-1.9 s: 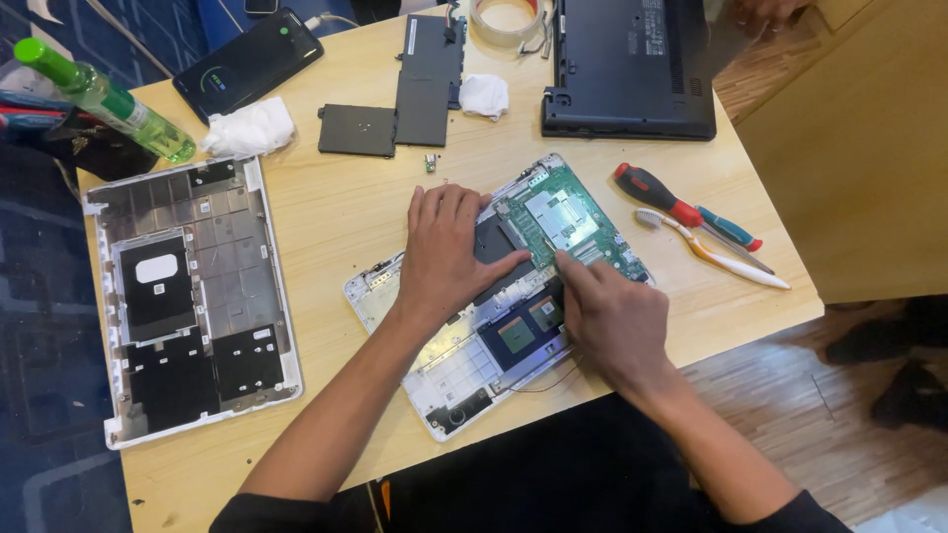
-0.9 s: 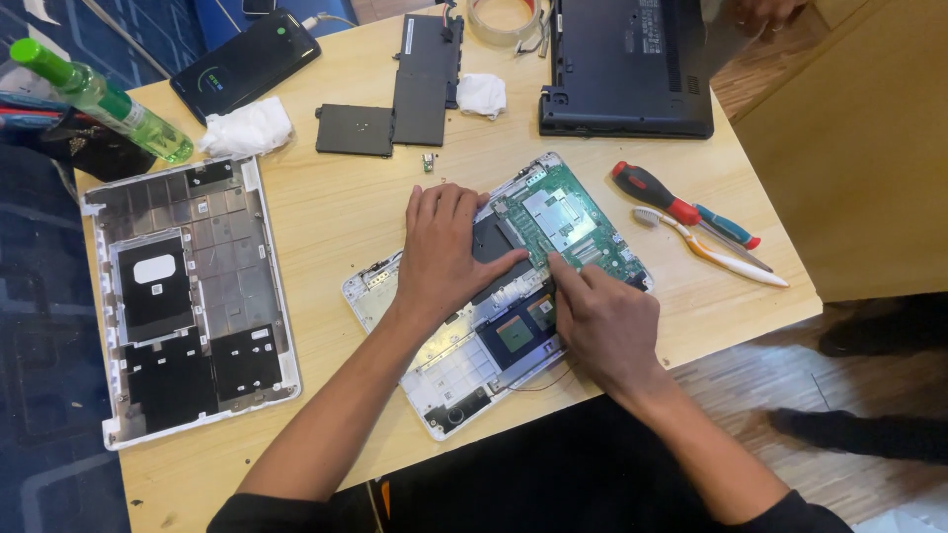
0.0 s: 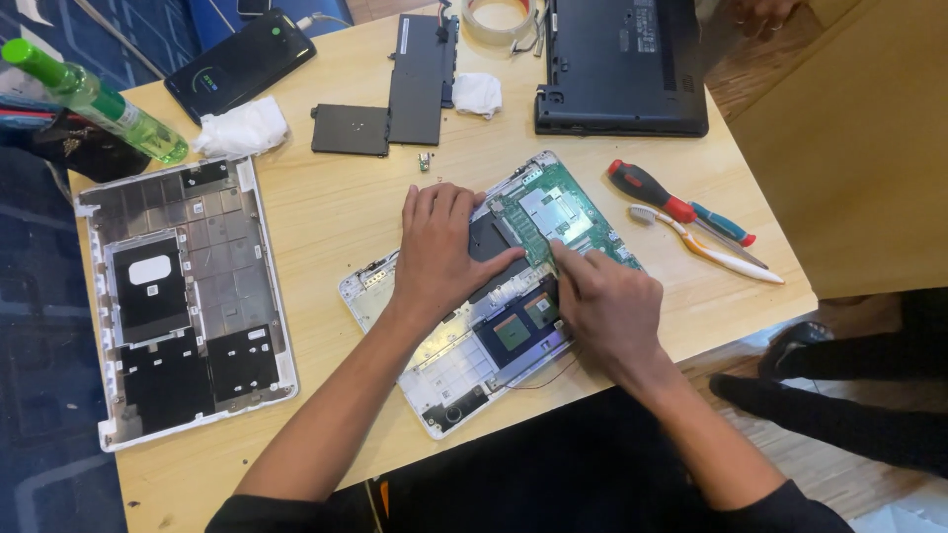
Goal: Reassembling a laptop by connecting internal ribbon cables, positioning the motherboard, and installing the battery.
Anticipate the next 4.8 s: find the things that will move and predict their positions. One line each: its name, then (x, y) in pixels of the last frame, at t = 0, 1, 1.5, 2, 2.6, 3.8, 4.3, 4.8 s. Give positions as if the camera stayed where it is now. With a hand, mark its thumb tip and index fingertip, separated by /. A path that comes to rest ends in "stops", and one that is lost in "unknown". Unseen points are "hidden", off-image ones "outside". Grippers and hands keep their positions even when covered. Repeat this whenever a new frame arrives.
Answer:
small teal screwdriver with red cap: hidden (549, 278) (548, 274) (551, 272) (557, 270) (582, 284) (577, 282) (573, 272)

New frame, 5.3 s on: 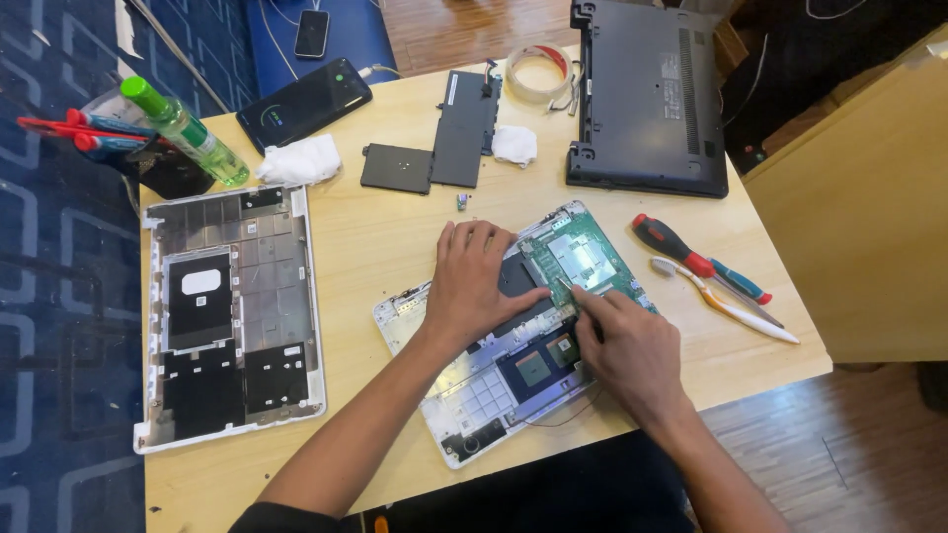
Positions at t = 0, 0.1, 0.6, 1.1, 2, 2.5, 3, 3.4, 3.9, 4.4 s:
right hand: (583, 311)/(577, 294) (579, 321)/(572, 297) (580, 314)/(574, 295) (572, 322)/(569, 299) (570, 324)/(566, 297) (580, 314)/(574, 292) (586, 316)/(575, 294) (581, 332)/(573, 304) (581, 338)/(581, 301) (595, 331)/(587, 298)

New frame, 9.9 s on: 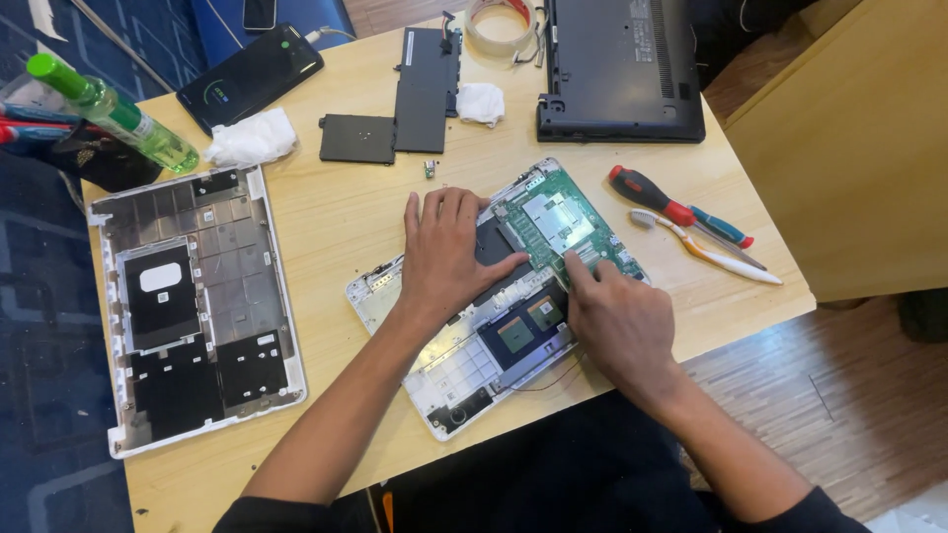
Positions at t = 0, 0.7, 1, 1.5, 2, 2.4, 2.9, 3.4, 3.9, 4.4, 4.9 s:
open white laptop chassis with green motherboard: (498, 298) (491, 303) (498, 309) (496, 316) stops
small teal screwdriver with red cap: (564, 287) (600, 288) (640, 288) (619, 285) (606, 284) (614, 274) (612, 270) (605, 279) (609, 275) (599, 283) (597, 277)
left hand: (522, 256)/(484, 207) (522, 255)/(517, 215) (523, 277)/(520, 244) (539, 298)/(521, 259) stops
right hand: (576, 284)/(571, 261) (597, 296)/(577, 262) (627, 294)/(610, 276) (601, 283)/(601, 280) (595, 273)/(606, 283) (596, 266)/(611, 279) (596, 267)/(611, 274) (587, 269)/(600, 280) (602, 268)/(612, 278) (587, 274)/(602, 284) (600, 272)/(607, 282)

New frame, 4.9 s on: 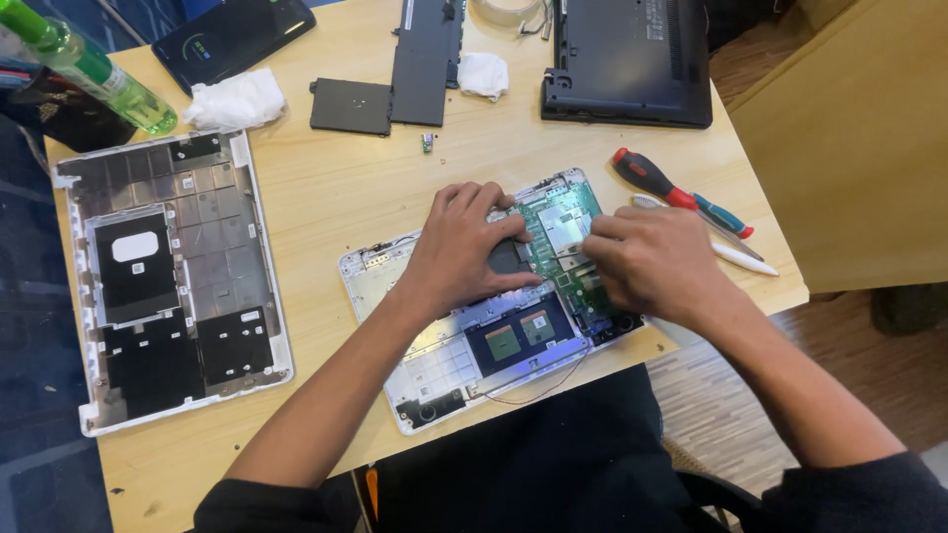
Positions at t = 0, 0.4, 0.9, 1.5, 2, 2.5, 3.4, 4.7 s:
small teal screwdriver with red cap: (597, 261) hidden hidden hidden hidden hidden hidden (566, 288)
right hand: (600, 256)/(607, 265) (597, 257)/(601, 262) (602, 254)/(605, 266) (604, 256)/(606, 268) (613, 260)/(612, 265) (611, 260)/(610, 267) (598, 266)/(600, 269) (583, 315)/(574, 270)

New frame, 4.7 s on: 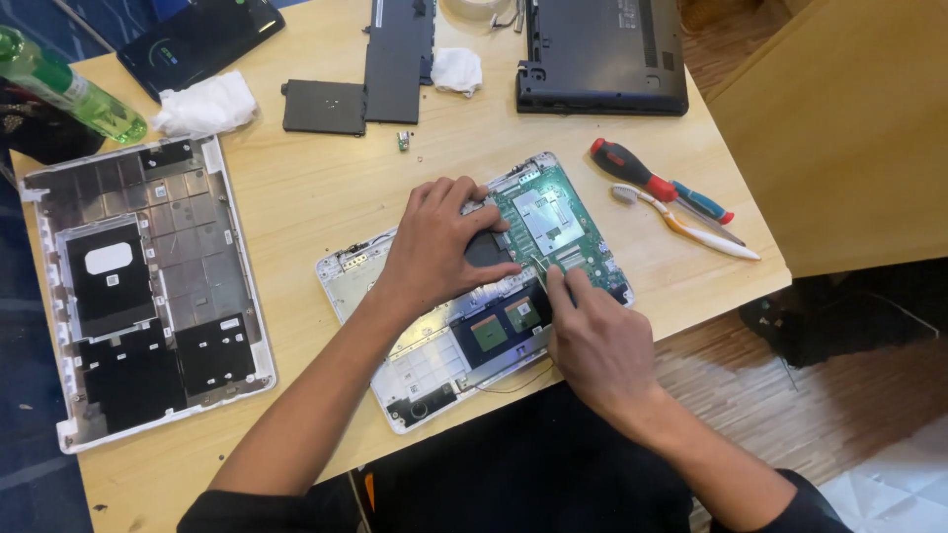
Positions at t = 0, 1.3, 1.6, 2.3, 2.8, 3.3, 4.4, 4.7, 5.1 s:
small teal screwdriver with red cap: (547, 283) (544, 270) (547, 269) (646, 287) stops
white and orange toothbrush: (684, 227) (684, 227) (684, 227) (676, 224) (649, 243) (590, 310) (612, 252) (588, 234) (572, 181)
left hand: (515, 271)/(498, 231) (516, 265)/(491, 228) (516, 265)/(490, 228) (492, 218)/(481, 217) (515, 243)/(489, 177) (519, 267)/(493, 193) (502, 269)/(493, 199) (503, 270)/(487, 208) (503, 265)/(487, 210)
right hand: (565, 310)/(554, 265) (553, 280)/(544, 251) (549, 288)/(541, 251) (682, 240)/(676, 230) (673, 280)/(663, 241) (649, 384)/(613, 321) (641, 246)/(620, 251) (615, 229)/(593, 240) (606, 178)/(594, 182)

